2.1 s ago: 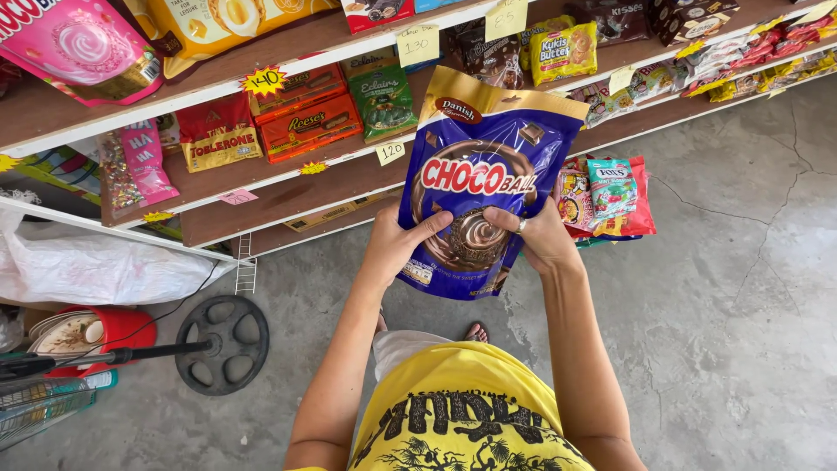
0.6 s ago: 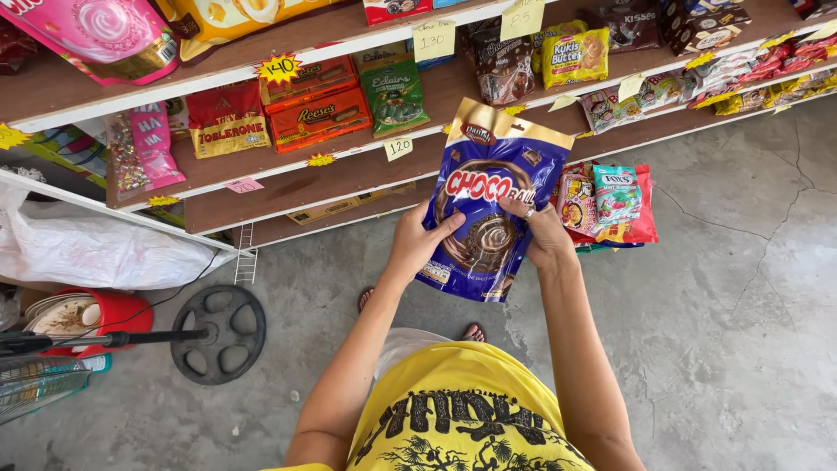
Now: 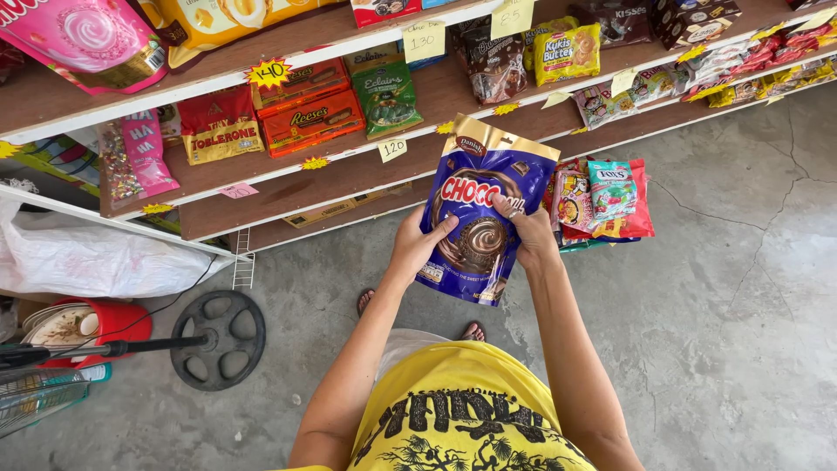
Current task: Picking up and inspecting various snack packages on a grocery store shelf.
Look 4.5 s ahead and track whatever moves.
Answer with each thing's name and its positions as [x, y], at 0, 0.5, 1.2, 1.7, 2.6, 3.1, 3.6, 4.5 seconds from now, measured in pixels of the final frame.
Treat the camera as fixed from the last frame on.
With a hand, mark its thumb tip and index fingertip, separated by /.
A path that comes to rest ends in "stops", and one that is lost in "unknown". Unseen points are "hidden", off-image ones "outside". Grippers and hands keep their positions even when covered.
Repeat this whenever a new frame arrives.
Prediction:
blue and gold Choco Ball pouch: [480, 211] [474, 210] [479, 208] [483, 209] [476, 191] [476, 176] [490, 167] [514, 135]
left hand: [457, 219]/[449, 210] [452, 218]/[444, 211] [455, 216]/[442, 210] [467, 224]/[456, 217] [462, 225]/[450, 206] [454, 198]/[450, 193] [466, 210]/[461, 199] [442, 182]/[452, 166]
right hand: [497, 197]/[499, 186] [489, 207]/[497, 189] [506, 191]/[503, 187] [513, 182]/[509, 180] [486, 214]/[485, 210] [487, 218]/[490, 199] [504, 195]/[501, 194] [502, 220]/[500, 192]

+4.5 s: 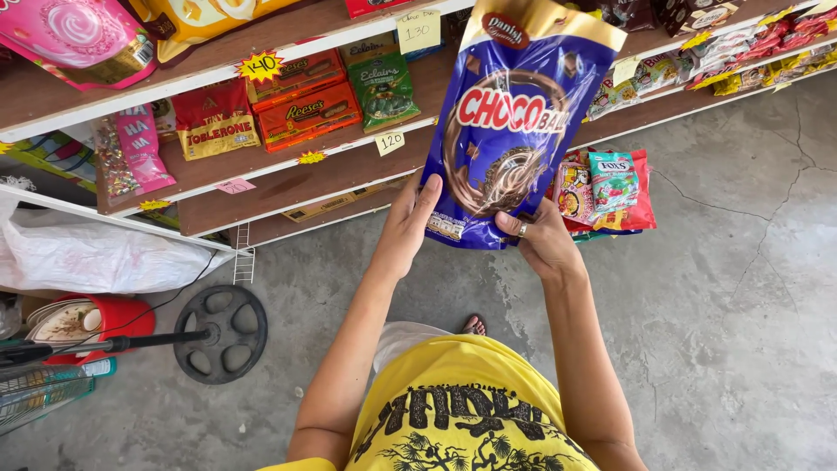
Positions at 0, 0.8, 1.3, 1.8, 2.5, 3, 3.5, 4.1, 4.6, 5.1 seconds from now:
blue and gold Choco Ball pouch: [510, 128] [551, 119] [571, 127] [569, 125] [549, 129] [548, 134] [552, 130] [516, 131] [462, 157] [479, 151]
left hand: [434, 178]/[446, 160] [456, 206]/[491, 181] [483, 221]/[509, 190] [482, 213]/[503, 183] [442, 198]/[456, 190] [427, 204]/[444, 192] [431, 196]/[447, 189] [502, 227]/[465, 160] [439, 194]/[444, 185] [438, 199]/[447, 188]
right hand: [498, 215]/[497, 186] [546, 215]/[541, 185] [575, 210]/[556, 176] [567, 202]/[556, 173] [537, 210]/[543, 184] [516, 213]/[533, 175] [521, 203]/[537, 170] [491, 196]/[509, 181] [464, 247]/[462, 214] [557, 186]/[560, 174]

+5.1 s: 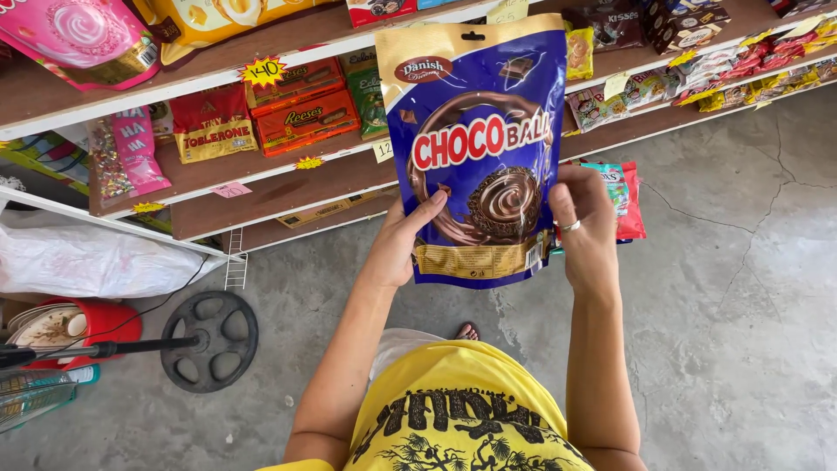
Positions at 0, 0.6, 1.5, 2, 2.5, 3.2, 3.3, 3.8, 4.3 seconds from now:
blue and gold Choco Ball pouch: [479, 152] [475, 162] [402, 144] [381, 134] [386, 130] [461, 145] [484, 144] [522, 147] [537, 142]
left hand: [438, 198]/[446, 188] [464, 200]/[456, 181] [380, 136]/[380, 129] [359, 116]/[365, 115] [356, 120]/[366, 115] [431, 144]/[436, 136] [445, 167]/[450, 156] [494, 176]/[490, 171] [507, 184]/[501, 171]
right hand: [553, 188]/[556, 176] [494, 222]/[508, 179] [430, 181]/[437, 162] [406, 145]/[414, 130] [416, 142]/[424, 133] [461, 188]/[477, 173] [482, 187]/[496, 175] [530, 194]/[549, 173] [533, 212]/[545, 190]

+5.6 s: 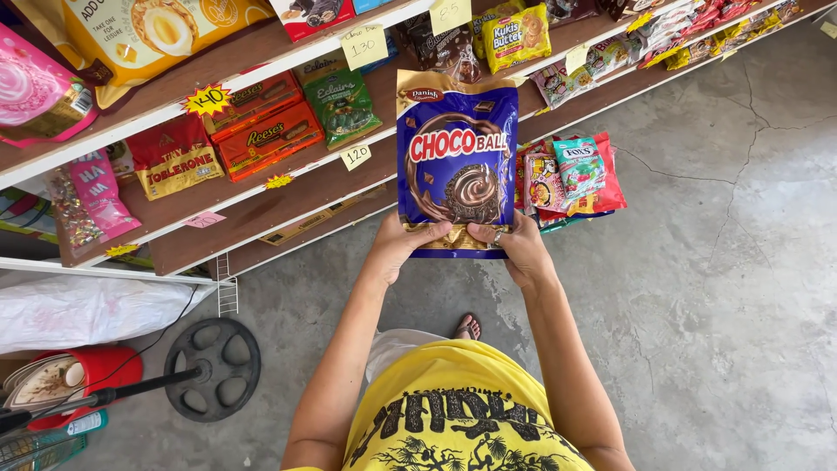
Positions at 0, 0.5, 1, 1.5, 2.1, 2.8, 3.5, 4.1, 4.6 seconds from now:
blue and gold Choco Ball pouch: [456, 164] [458, 167] [446, 188] [437, 197] [423, 209] [418, 219] [427, 221] [428, 218] [438, 222]
left hand: [447, 227]/[439, 208] [451, 243]/[446, 222] [440, 241]/[437, 232] [431, 259]/[425, 245] [411, 248]/[404, 232] [408, 243]/[402, 232] [411, 239]/[408, 234] [414, 237]/[409, 231] [425, 242]/[417, 234]
right hand: [473, 227]/[480, 208] [479, 225]/[480, 210] [471, 221]/[471, 215] [457, 220]/[458, 217] [445, 230]/[446, 224] [438, 238]/[437, 230] [444, 228]/[445, 222] [456, 214]/[450, 219] [461, 214]/[461, 200]

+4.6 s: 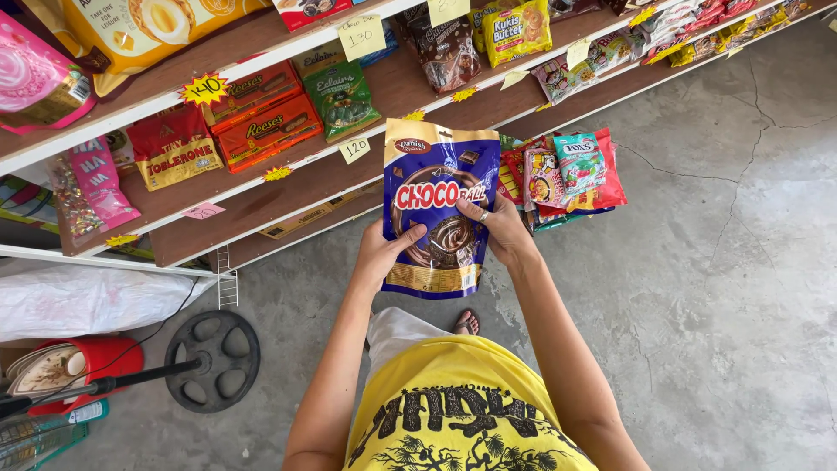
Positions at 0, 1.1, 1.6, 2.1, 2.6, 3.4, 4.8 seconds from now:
blue and gold Choco Ball pouch: [438, 209] [442, 205] [417, 222] [426, 223] [468, 220] [577, 212] [570, 230]
left hand: [424, 229]/[417, 221] [429, 219]/[427, 211] [403, 240]/[401, 227] [412, 244]/[410, 237] [449, 227]/[452, 225] [564, 219]/[554, 211] [560, 236]/[547, 233]
right hand: [461, 201]/[462, 188] [461, 225]/[462, 214] [431, 232]/[442, 221] [438, 249]/[450, 242] [485, 236]/[488, 233] [599, 216]/[601, 204] [597, 220]/[590, 212]

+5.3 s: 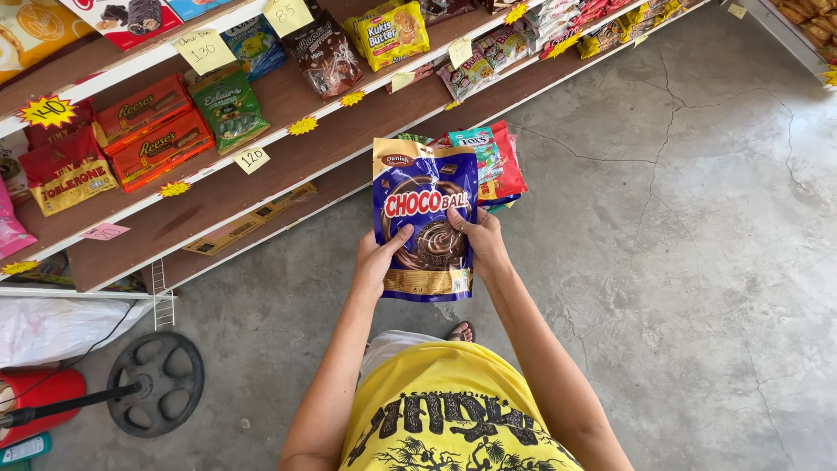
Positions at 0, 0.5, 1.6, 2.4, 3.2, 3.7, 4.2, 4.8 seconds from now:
blue and gold Choco Ball pouch: [425, 218] [424, 218] [307, 244] [206, 294] [177, 295] [221, 281] [299, 230] [262, 213]
left hand: [411, 227]/[407, 224] [411, 230]/[407, 226] [282, 236]/[289, 236] [174, 276]/[188, 271] [157, 286]/[177, 283] [201, 267]/[214, 267] [273, 242]/[266, 236] [276, 234]/[290, 228]
right hand: [451, 208]/[447, 207] [460, 203]/[452, 205] [336, 277]/[344, 258] [233, 324]/[250, 304] [194, 325]/[212, 305] [228, 310]/[250, 297] [307, 266]/[332, 250] [276, 290]/[273, 252]

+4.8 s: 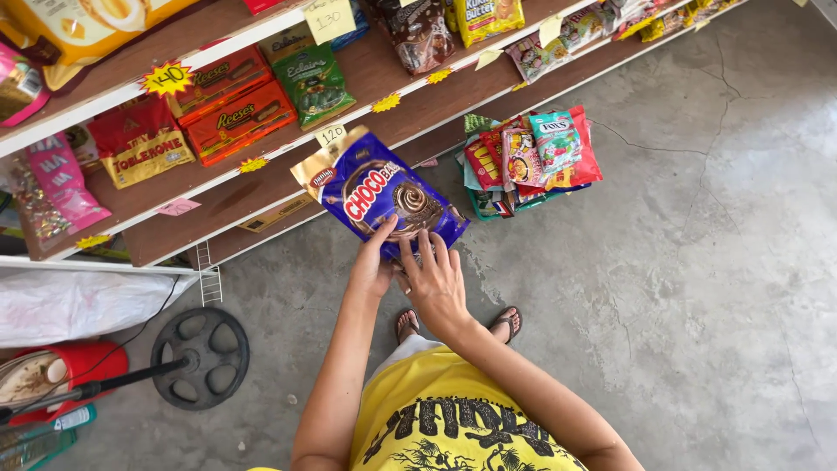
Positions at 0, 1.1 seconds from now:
blue and gold Choco Ball pouch: [382, 196] [311, 245]
left hand: [390, 218]/[397, 213] [288, 266]/[299, 253]
right hand: [400, 276]/[404, 237] [337, 259]/[342, 239]

